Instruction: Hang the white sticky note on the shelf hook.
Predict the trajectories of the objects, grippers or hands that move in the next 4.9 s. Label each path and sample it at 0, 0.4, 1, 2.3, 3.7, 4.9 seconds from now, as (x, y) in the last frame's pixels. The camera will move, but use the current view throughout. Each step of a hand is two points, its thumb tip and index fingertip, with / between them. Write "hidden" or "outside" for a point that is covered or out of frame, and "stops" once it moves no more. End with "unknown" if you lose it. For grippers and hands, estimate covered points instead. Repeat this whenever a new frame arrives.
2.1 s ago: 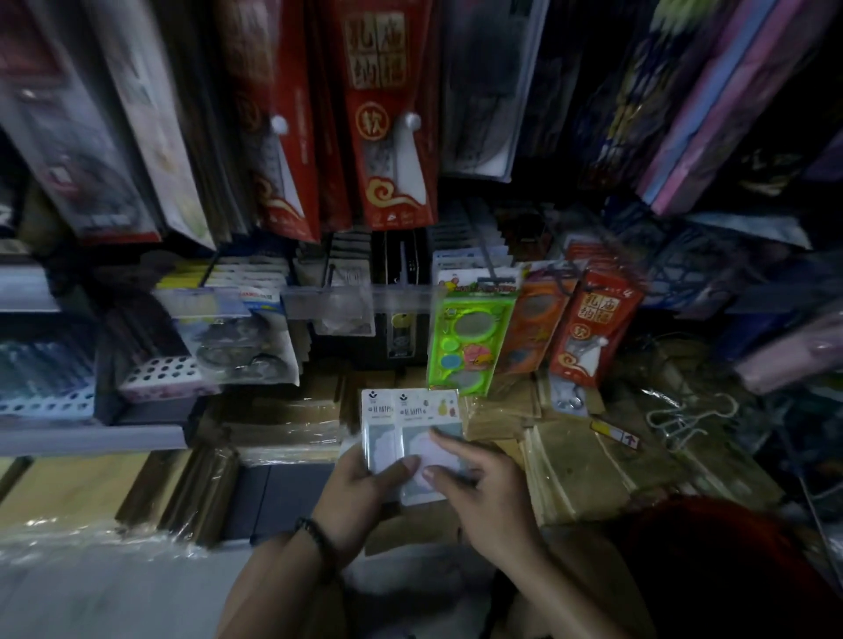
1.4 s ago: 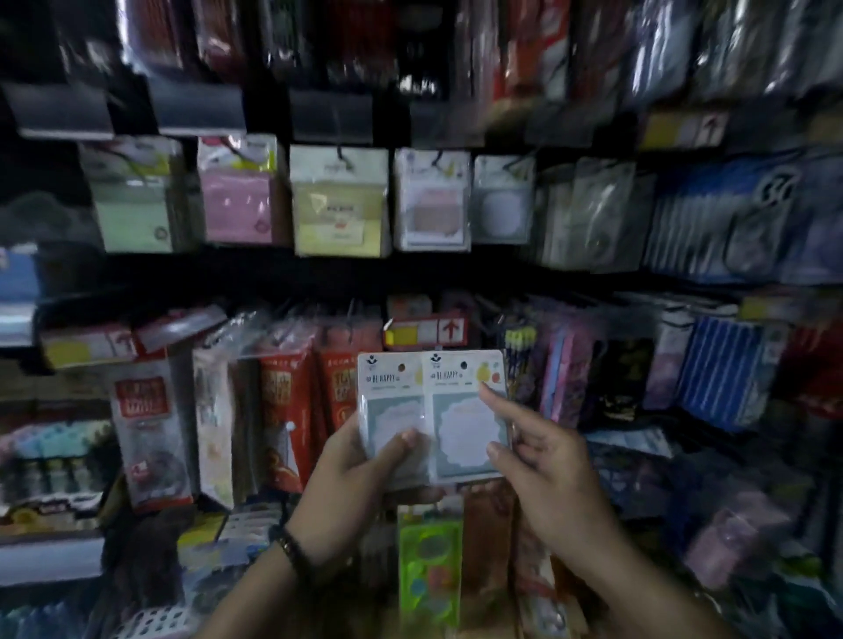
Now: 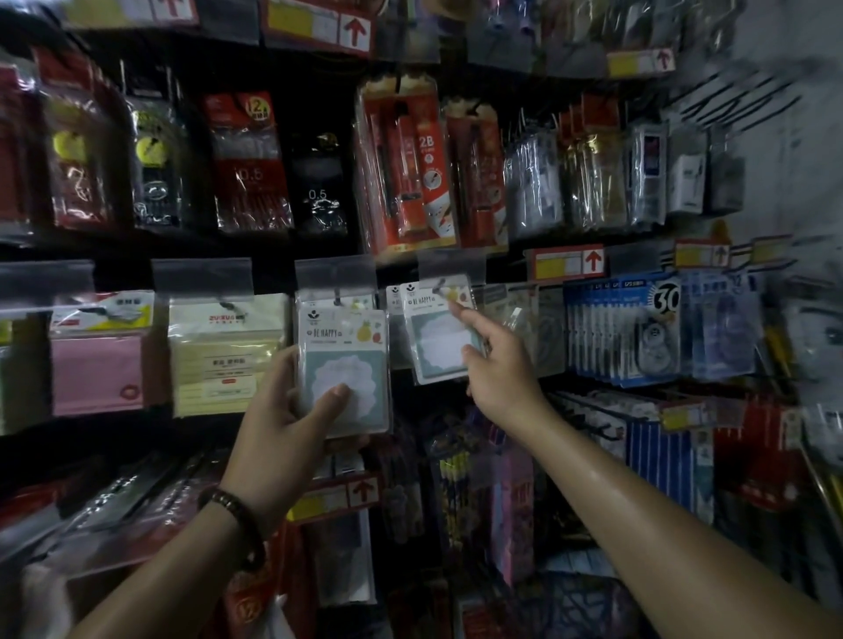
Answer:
white sticky note pack with teal border: (441, 328) (417, 326) (413, 303) hidden hidden hidden
white sticky note pack with teal border: (345, 372) (342, 377) (394, 372) (415, 327) hidden hidden
left hand: (341, 388)/(326, 343) (328, 402)/(326, 353) (386, 401)/(384, 358) (380, 428)/(387, 400) outside outside
right hand: (468, 349)/(454, 303) (421, 357)/(425, 300) (414, 412)/(445, 334) (418, 371)/(430, 303) outside outside

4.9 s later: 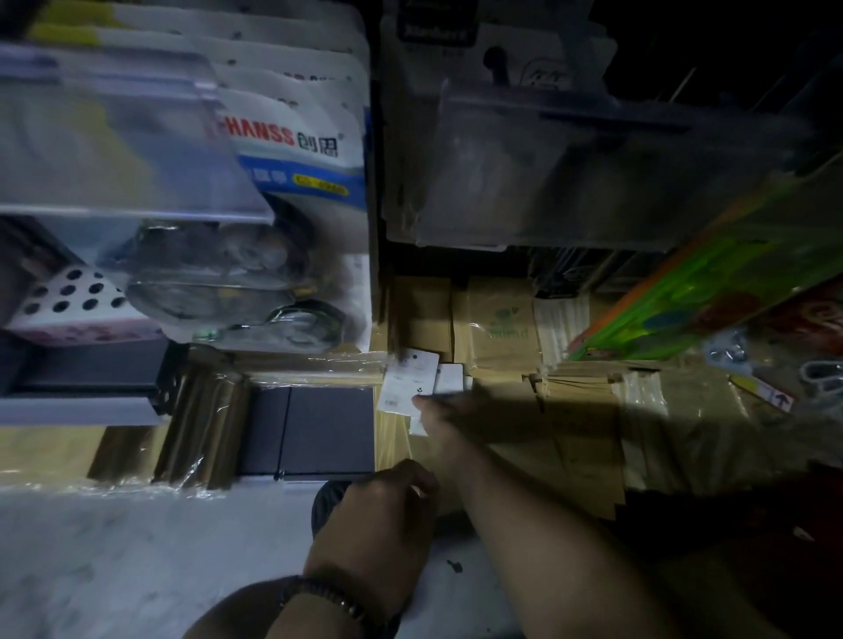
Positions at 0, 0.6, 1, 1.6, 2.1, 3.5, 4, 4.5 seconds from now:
white sticky note pack with teal border: hidden (480, 453) (569, 497) outside hidden hidden hidden hidden
white sticky note pack with teal border: (447, 389) (454, 430) (478, 428) (560, 421) hidden hidden hidden hidden
white sticky note pack with teal border: (408, 382) (424, 442) (476, 496) outside hidden hidden hidden hidden
left hand: (427, 484)/(440, 485) (444, 461)/(414, 423) (468, 492)/(476, 479) outside/(760, 549) unknown
right hand: (408, 397)/(425, 403) (447, 460)/(450, 461) (479, 537)/(473, 502) outside unknown

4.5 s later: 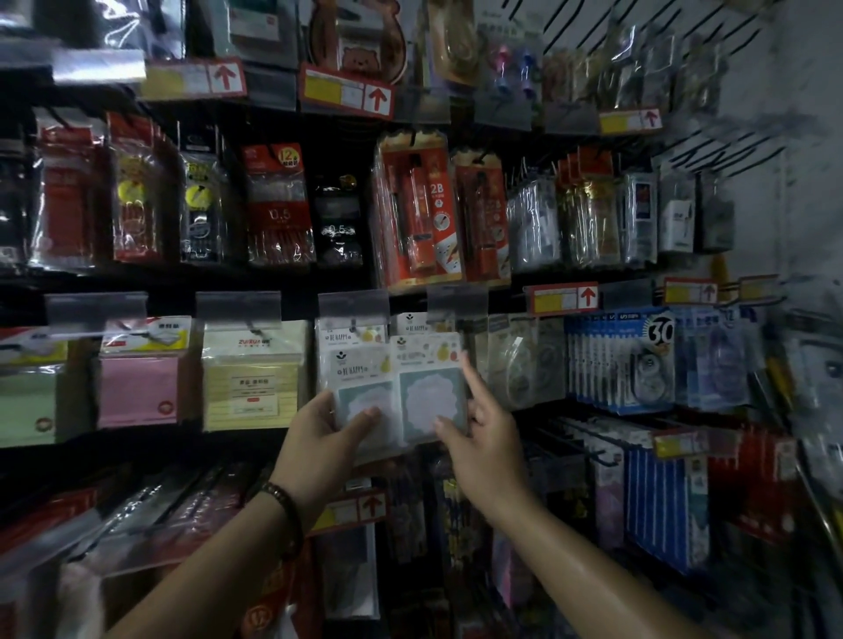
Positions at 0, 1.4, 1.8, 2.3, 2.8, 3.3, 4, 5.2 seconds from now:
white sticky note pack with teal border: (432, 387) (428, 353) (427, 334) hidden hidden hidden hidden hidden
white sticky note pack with teal border: (364, 399) (358, 392) (394, 393) (445, 365) (448, 351) (445, 355) (424, 353) (417, 350)
white sticky note pack with pink center: (352, 333) (352, 333) (352, 333) (352, 333) (352, 333) (352, 333) (353, 360) (351, 355)
left hand: (374, 410)/(371, 390) (355, 396)/(359, 380) (385, 403)/(386, 381) (413, 392)/(421, 353) (430, 381)/(432, 330) (446, 383)/(422, 330) (402, 428)/(390, 365) (396, 417)/(381, 351)
right hand: (437, 419)/(466, 349) (439, 367)/(445, 319) (428, 401)/(448, 343) (464, 398)/(478, 335) (469, 381)/(477, 328) (461, 373)/(466, 329) (423, 386)/(433, 328) (423, 395)/(399, 349)

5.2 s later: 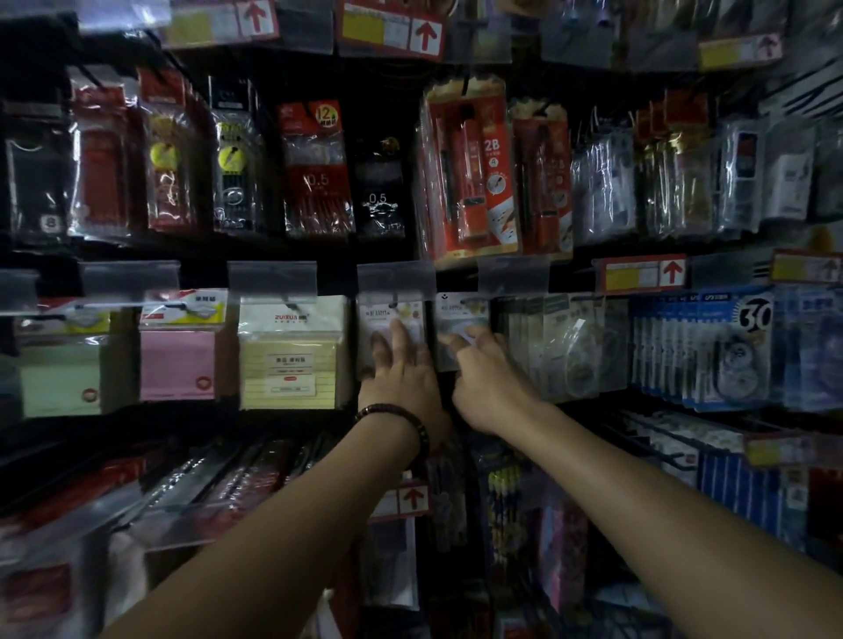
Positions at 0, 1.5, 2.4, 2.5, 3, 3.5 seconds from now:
pink sticky note pack: (182, 345) (218, 335) (181, 344) stops
green sticky note pack: (62, 358) (62, 358) (75, 357) (85, 355) (138, 343) (133, 345)
left hand: (438, 403)/(423, 331) (250, 411)/(247, 345) (100, 435)/(76, 343) (105, 428)/(86, 341) (157, 412)/(150, 332) (144, 399)/(137, 355)
right hand: (468, 380)/(442, 329) (289, 410)/(270, 334) (167, 433)/(162, 361) (165, 432)/(162, 361) (178, 423)/(177, 357) (173, 429)/(180, 361)

